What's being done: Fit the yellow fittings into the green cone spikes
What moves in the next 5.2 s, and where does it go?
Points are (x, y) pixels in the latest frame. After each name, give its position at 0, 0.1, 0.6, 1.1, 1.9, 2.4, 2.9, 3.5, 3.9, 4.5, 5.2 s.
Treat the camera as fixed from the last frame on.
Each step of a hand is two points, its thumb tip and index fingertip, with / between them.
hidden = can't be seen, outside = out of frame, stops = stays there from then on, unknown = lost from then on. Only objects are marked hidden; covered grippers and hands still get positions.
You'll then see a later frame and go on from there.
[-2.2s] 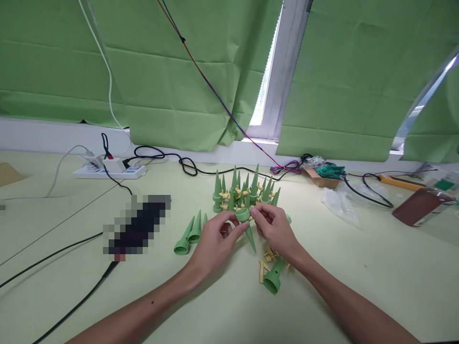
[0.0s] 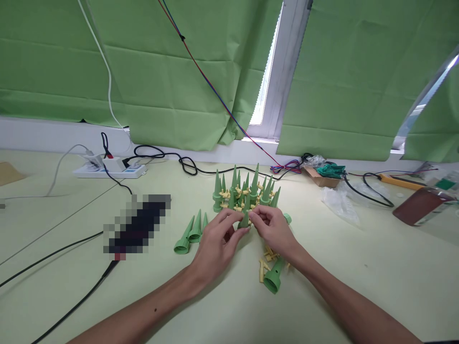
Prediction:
green cone spike: (245, 216) (245, 219) (250, 214) (251, 225) (245, 222) (242, 220) (243, 224) (240, 217) (243, 218) (243, 221) (239, 223)
yellow valve fitting: (250, 220) (250, 221) (253, 207) (251, 215) hidden hidden hidden (247, 222) (249, 224) (247, 224) (245, 224)
left hand: (245, 228)/(247, 224) (244, 228)/(250, 223) (244, 216)/(240, 235) (251, 224)/(244, 236) (241, 227)/(243, 224) (242, 219)/(235, 216) (242, 212)/(245, 232) (247, 221)/(240, 231) (245, 223)/(240, 227) (245, 226)/(245, 228) (245, 218)/(238, 230)
right hand: (246, 211)/(257, 226) (247, 211)/(256, 226) (255, 204)/(258, 216) (252, 207)/(256, 220) (249, 209)/(254, 225) (249, 209)/(251, 222) (248, 212)/(249, 223) (246, 213)/(253, 226) (245, 212)/(254, 227) (244, 215)/(253, 229) (243, 216)/(249, 229)

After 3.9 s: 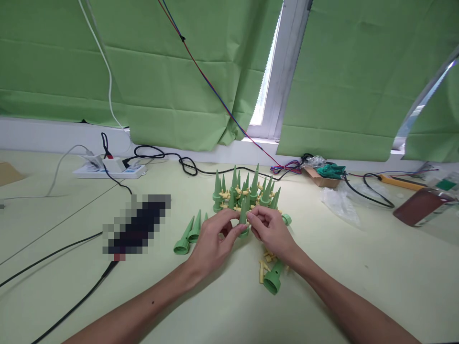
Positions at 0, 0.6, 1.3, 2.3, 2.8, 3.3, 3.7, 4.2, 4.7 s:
yellow valve fitting: (249, 225) (247, 224) (245, 224) (245, 223) (243, 227) (242, 231) stops
left hand: (245, 224)/(240, 227) (245, 226)/(245, 228) (245, 218)/(238, 230) (243, 219)/(235, 231) (242, 214)/(237, 230) (244, 216)/(240, 234) (244, 217)/(240, 234) (244, 217)/(241, 234) (241, 214)/(235, 234)
right hand: (245, 213)/(254, 227) (244, 216)/(254, 229) (243, 217)/(249, 229) (246, 217)/(250, 229) (235, 233)/(249, 236) (232, 239)/(249, 239) (232, 241)/(248, 240) stops

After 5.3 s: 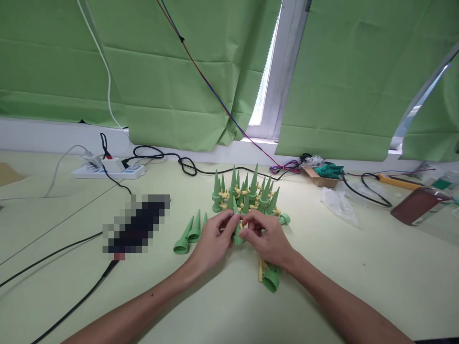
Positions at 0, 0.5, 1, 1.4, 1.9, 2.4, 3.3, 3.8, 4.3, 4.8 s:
small yellow screw cap: hidden hidden hidden hidden hidden hidden hidden hidden (256, 241) (255, 231)
yellow valve fitting: (260, 272) (260, 272) (260, 272) (260, 272) (260, 272) (262, 269) (257, 263) stops
left hand: (241, 215)/(237, 230) (244, 226)/(241, 229) (240, 221)/(238, 214) (246, 232)/(242, 237) (259, 282)/(265, 267) (257, 280)/(264, 266) (252, 245)/(248, 250) (252, 245)/(249, 252) (250, 243)/(249, 249) (254, 245)/(248, 252)
right hand: (237, 230)/(247, 232) (252, 211)/(264, 223) (255, 244)/(262, 246) (256, 261)/(267, 258) (258, 230)/(267, 239) (261, 232)/(267, 240) (267, 261)/(268, 261) (264, 260)/(265, 260) (261, 244)/(264, 249) (254, 232)/(255, 235)

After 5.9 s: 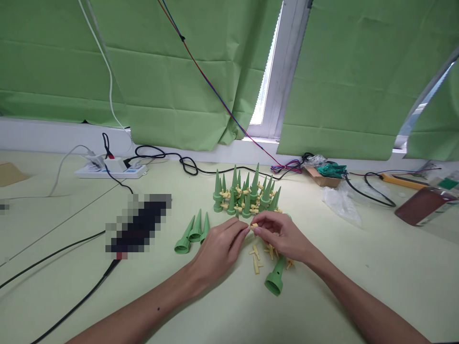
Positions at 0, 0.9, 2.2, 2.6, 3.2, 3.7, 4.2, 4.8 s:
green cone spike: (237, 219) (235, 227) (236, 225) (237, 229) stops
yellow valve fitting: hidden (245, 228) (249, 221) (250, 220) (251, 223) (250, 224) stops
small yellow screw cap: (254, 226) (258, 218) (257, 219) (258, 217) (260, 221) (259, 222) (256, 223) (253, 225)
left hand: (247, 230)/(250, 236) (242, 226)/(240, 211) (244, 225)/(248, 220) (246, 228)/(251, 222) (245, 229)/(251, 225) stops
right hand: (254, 228)/(251, 229) (258, 218)/(257, 221) (258, 217)/(257, 221) (260, 218)/(259, 221) (261, 221)/(260, 225) (259, 224)/(257, 225) (258, 225)/(254, 223) (255, 226)/(252, 226)

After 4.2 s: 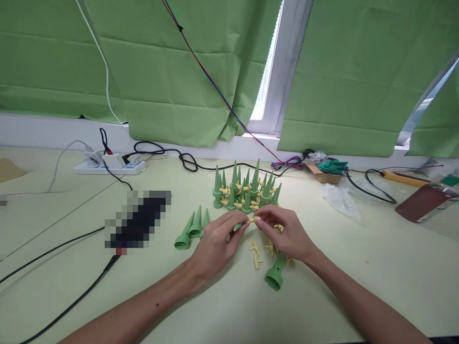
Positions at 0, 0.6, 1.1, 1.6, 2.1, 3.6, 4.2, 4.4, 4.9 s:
right hand: (258, 221)/(254, 219) (255, 222)/(252, 222) (254, 222)/(251, 225) (254, 220)/(257, 232) (253, 221)/(259, 233) (252, 223)/(254, 229) (253, 221)/(267, 235) (253, 220)/(271, 235) (253, 224)/(252, 230)

